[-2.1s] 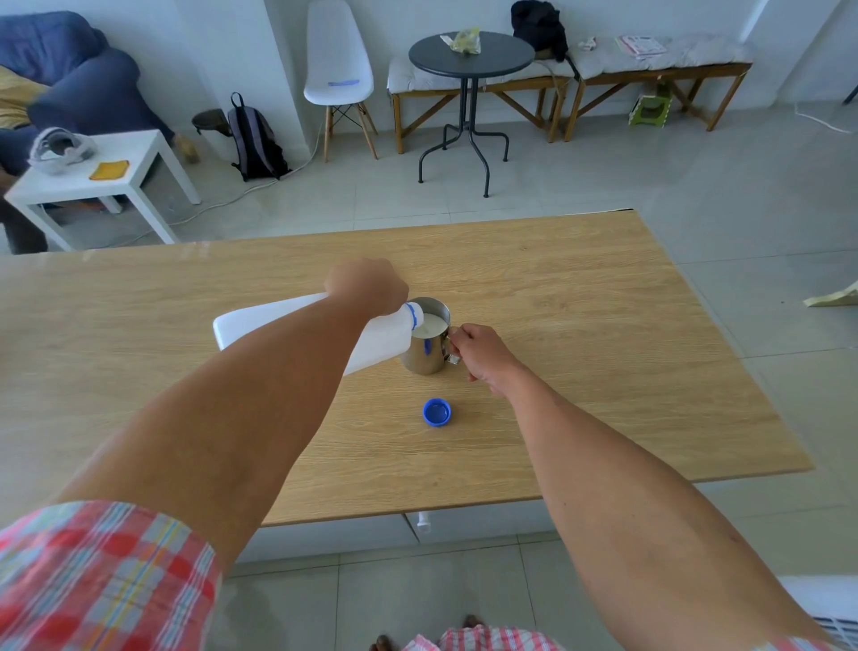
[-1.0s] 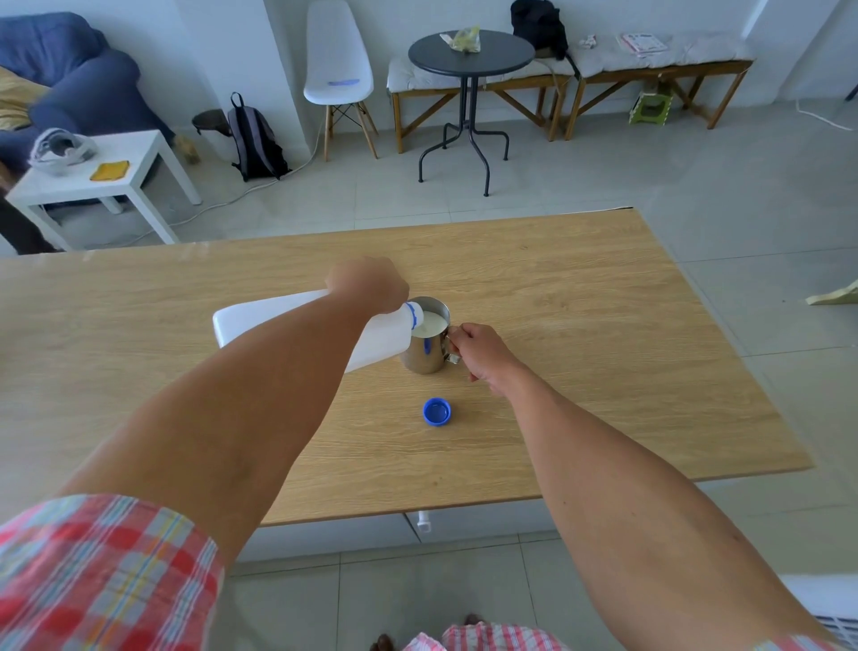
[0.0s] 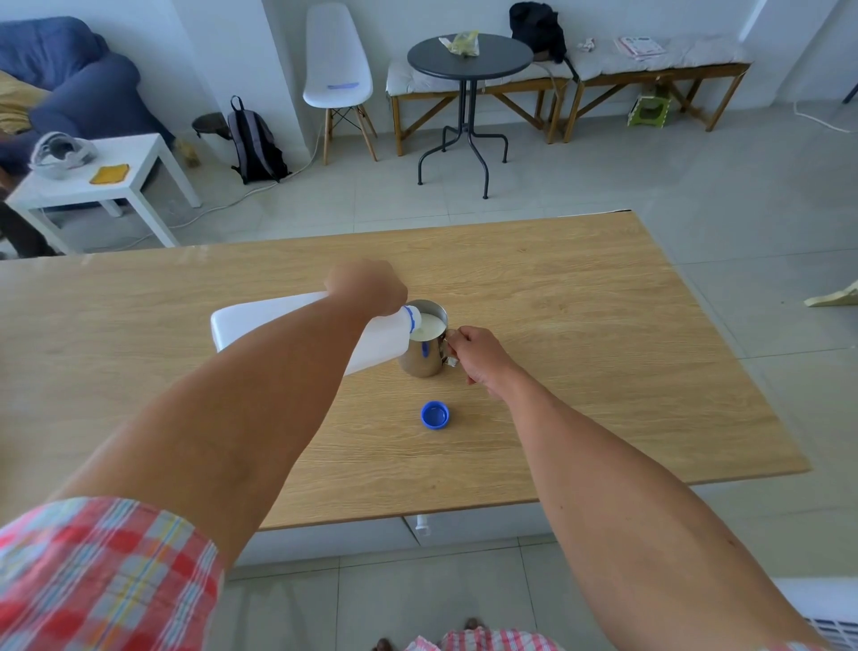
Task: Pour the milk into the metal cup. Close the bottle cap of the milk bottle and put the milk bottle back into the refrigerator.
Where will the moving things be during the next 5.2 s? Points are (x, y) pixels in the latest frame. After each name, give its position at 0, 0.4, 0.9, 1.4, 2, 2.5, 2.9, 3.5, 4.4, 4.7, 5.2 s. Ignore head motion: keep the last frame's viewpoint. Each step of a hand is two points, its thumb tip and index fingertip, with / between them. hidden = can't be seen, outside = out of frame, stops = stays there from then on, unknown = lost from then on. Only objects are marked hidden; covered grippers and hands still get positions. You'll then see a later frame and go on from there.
white plastic milk bottle: (319, 334) (344, 371) (316, 384) (313, 374) (309, 384) (310, 385) (310, 387) (311, 385) (302, 382) (268, 388) outside
blue bottle cap: (434, 415) (434, 415) (431, 412) (401, 350) (291, 307) (275, 319) (270, 329) (264, 321) (266, 299) (199, 308) outside
left hand: (383, 289)/(373, 300) (369, 296)/(360, 315) (309, 292)/(305, 321) (264, 327)/(256, 357) (263, 346)/(252, 376) (261, 344)/(252, 374) (261, 348)/(253, 375) (259, 348)/(258, 380) (223, 345)/(206, 373) (164, 366)/(153, 399) outside
right hand: (451, 332)/(451, 353) (453, 331)/(451, 352) (409, 422)/(438, 394) (385, 354)/(403, 337) (292, 324)/(312, 300) (296, 332)/(266, 304) (246, 283)/(306, 299) (275, 322)/(306, 322) (354, 356)/(330, 395) (312, 357)/(299, 388) (87, 563)/(97, 605)

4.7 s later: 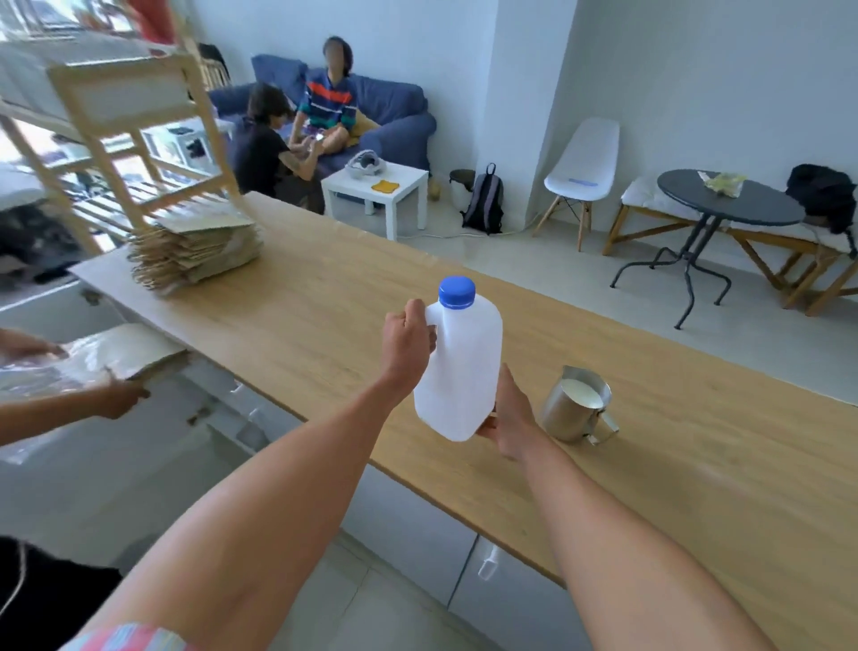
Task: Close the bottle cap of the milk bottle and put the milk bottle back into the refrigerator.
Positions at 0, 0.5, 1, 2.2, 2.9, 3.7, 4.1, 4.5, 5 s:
white plastic milk bottle: (460, 365) (270, 421) outside hidden hidden hidden hidden hidden hidden
blue bottle cap: (457, 290) (222, 339) outside hidden hidden hidden hidden hidden hidden
left hand: (421, 313)/(407, 328) (179, 388)/(194, 419) outside unknown
right hand: (494, 363)/(469, 381) (318, 403)/(304, 432) outside unknown

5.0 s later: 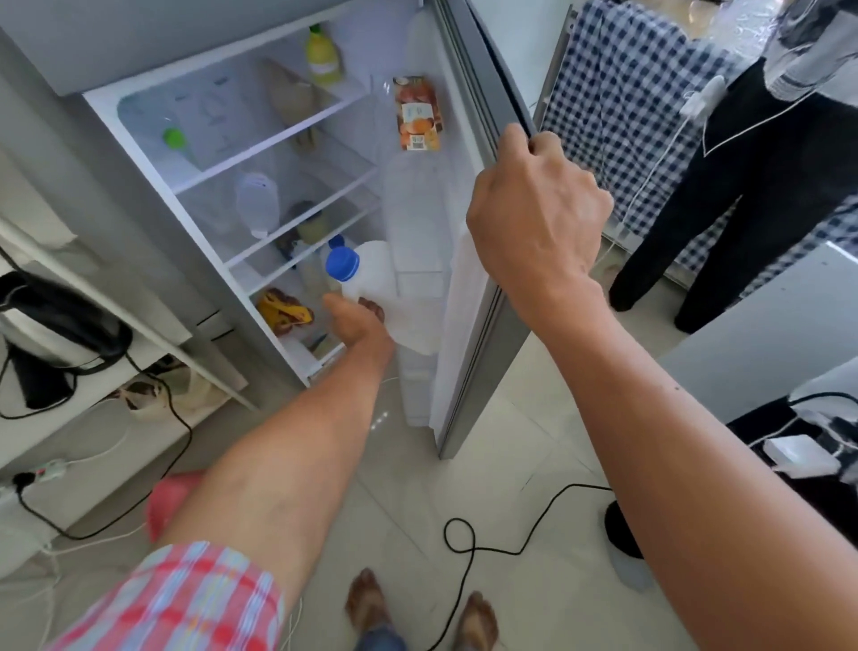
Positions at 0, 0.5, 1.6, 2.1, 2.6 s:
white plastic milk bottle: (389, 295) (399, 321) hidden hidden hidden
blue bottle cap: (342, 263) (404, 267) hidden hidden hidden
gray lower refrigerator door: (472, 262) (451, 263) (390, 263) (364, 253) (358, 235)
left hand: (337, 290)/(355, 297) (378, 299)/(392, 304) (264, 247)/(282, 237) (174, 209)/(175, 207) (125, 167)/(142, 223)
right hand: (517, 159)/(526, 155) (470, 174)/(487, 145) (372, 186)/(374, 133) (247, 159)/(286, 129) (280, 170)/(273, 81)

